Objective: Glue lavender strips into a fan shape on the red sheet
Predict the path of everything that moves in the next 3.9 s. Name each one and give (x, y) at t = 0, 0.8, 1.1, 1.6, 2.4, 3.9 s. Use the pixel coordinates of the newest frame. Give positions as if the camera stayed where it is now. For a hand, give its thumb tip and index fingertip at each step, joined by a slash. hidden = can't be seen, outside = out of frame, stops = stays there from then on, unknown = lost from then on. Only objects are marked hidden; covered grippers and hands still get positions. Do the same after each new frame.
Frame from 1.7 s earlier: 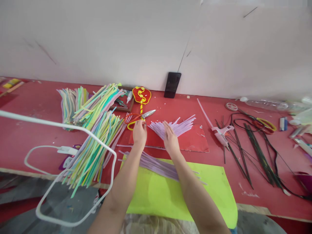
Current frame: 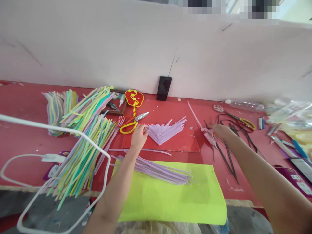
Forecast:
pink hot glue gun: (209, 135) (197, 112) (176, 117) (162, 126) (159, 127) (159, 127)
left hand: (146, 130)/(148, 128) (142, 127)/(144, 124) (138, 130)/(141, 127) (148, 135)/(141, 125) (149, 135)/(141, 127) unknown

